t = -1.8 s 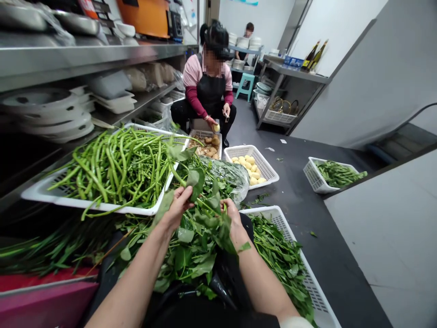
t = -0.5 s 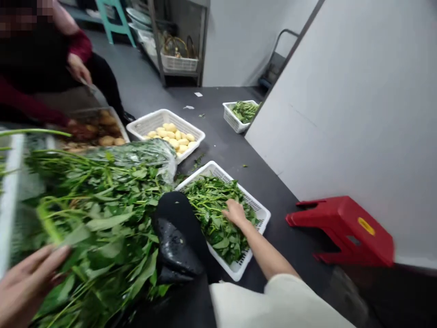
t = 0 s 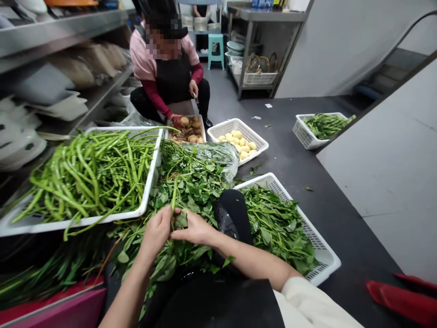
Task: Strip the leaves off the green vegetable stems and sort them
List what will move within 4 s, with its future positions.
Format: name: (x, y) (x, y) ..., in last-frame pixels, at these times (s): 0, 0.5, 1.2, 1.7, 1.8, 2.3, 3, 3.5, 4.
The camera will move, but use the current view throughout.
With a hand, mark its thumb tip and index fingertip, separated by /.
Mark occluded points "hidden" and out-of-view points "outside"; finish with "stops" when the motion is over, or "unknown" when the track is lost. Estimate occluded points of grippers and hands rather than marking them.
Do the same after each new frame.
water spinach stem: (174, 197) (156, 205) (149, 229) (31, 169) (50, 163) (61, 169) hidden hidden hidden
water spinach stem: hidden hidden hidden hidden hidden hidden (164, 178) (157, 189) (180, 201)
left hand: (175, 206)/(181, 214) (166, 222)/(167, 230) (135, 264)/(141, 270) (53, 194)/(62, 197) (61, 176)/(68, 184) (123, 174)/(126, 175) (168, 168)/(163, 177) (165, 181)/(164, 187) (184, 196)/(181, 195)
right hand: (168, 237)/(168, 221) (186, 204)/(188, 198) (167, 184)/(164, 192) (189, 236)/(188, 227) (187, 211)/(185, 207) (164, 188)/(165, 187) (181, 188)/(185, 194) (196, 208)/(199, 218) (188, 223)/(189, 235)

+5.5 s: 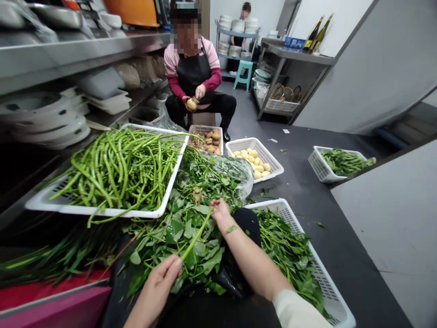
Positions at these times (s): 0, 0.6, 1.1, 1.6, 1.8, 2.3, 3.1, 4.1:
water spinach stem: (196, 237) (131, 183) hidden hidden hidden hidden hidden hidden
water spinach stem: hidden hidden hidden (207, 158) (203, 150) (194, 151) (187, 181) (200, 191)
left hand: (182, 256)/(173, 276) (130, 204)/(130, 214) unknown
right hand: (207, 192)/(204, 194) (200, 217)/(198, 217) (210, 172)/(211, 174) (203, 163)/(203, 164) (205, 152)/(205, 155) (194, 138)/(194, 145) (223, 216)/(225, 218) (212, 223)/(218, 233)

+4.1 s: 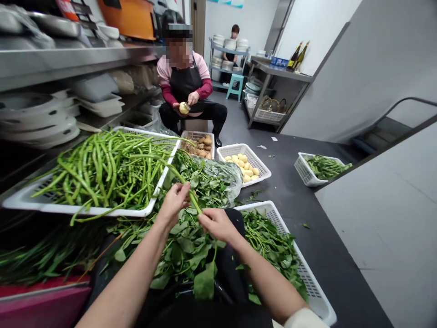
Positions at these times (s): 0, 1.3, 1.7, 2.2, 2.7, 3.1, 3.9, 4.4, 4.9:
water spinach stem: (186, 187) (186, 197) (174, 201) (174, 243) (115, 171) (98, 161) hidden hidden hidden
water spinach stem: hidden hidden hidden hidden hidden hidden (175, 192) (185, 194) (195, 207)
left hand: (195, 184)/(190, 190) (190, 202)/(189, 211) (180, 200)/(178, 214) (160, 267)/(157, 281) (97, 190)/(99, 200) (102, 168)/(93, 165) (171, 175)/(166, 180) (192, 182)/(180, 191) (202, 196)/(191, 205)
right hand: (196, 217)/(202, 226) (186, 248)/(196, 251) (187, 226)/(192, 234) (194, 204)/(193, 212) (185, 228)/(197, 224) (185, 202)/(185, 202) (208, 188)/(208, 195) (200, 216)/(200, 224) (257, 232)/(255, 231)

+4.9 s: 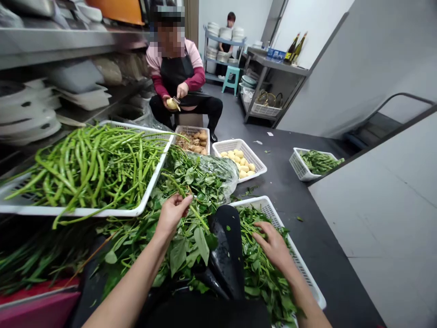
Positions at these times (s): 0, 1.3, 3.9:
water spinach stem: (189, 206) (183, 219) hidden
left hand: (196, 194)/(185, 204) (189, 211)/(185, 222) (177, 184)/(180, 187)
right hand: (253, 229)/(252, 227) (180, 232)/(190, 239) (189, 172)/(188, 176)

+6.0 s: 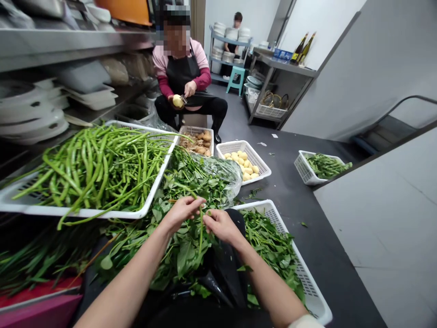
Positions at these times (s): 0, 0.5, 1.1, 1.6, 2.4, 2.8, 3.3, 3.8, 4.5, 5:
water spinach stem: (196, 200) (193, 203) (195, 215) (194, 216) (199, 216) (191, 231) (201, 226) hidden hidden hidden
pile of leafy greens: (174, 246) (174, 246) (174, 246) (174, 246) (174, 246) (174, 246) (174, 246) (174, 246) (178, 231) (181, 225)
left hand: (207, 197)/(202, 203) (208, 224)/(208, 225) (205, 237)/(197, 240) (197, 226)/(192, 233) (188, 216)/(184, 227) (192, 204)/(190, 213) (168, 183)/(165, 189) (161, 218)/(161, 209) (174, 230)/(183, 232) unknown
right hand: (202, 217)/(204, 229) (202, 223)/(203, 238) (204, 229)/(207, 242) (203, 231)/(206, 244) (197, 221)/(200, 233) (186, 233)/(193, 246) (205, 238)/(214, 251) (154, 164)/(162, 173) (222, 215)/(222, 213) (209, 237)/(208, 232)

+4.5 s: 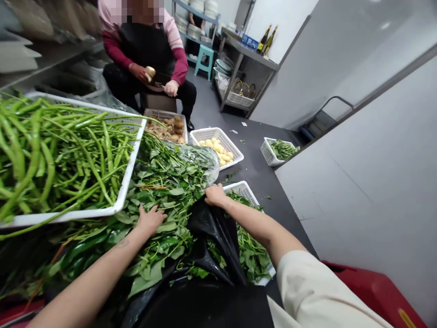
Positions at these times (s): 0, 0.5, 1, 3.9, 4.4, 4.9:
water spinach stem: hidden hidden hidden (174, 175) (149, 133) (152, 138)
pile of leafy greens: (160, 223) (164, 220) (162, 220) (163, 232) stops
right hand: (207, 198)/(207, 197) (198, 220)/(196, 216) (220, 206)/(215, 202) (182, 206)/(183, 190) (207, 183)/(202, 177) (186, 187)/(193, 191)

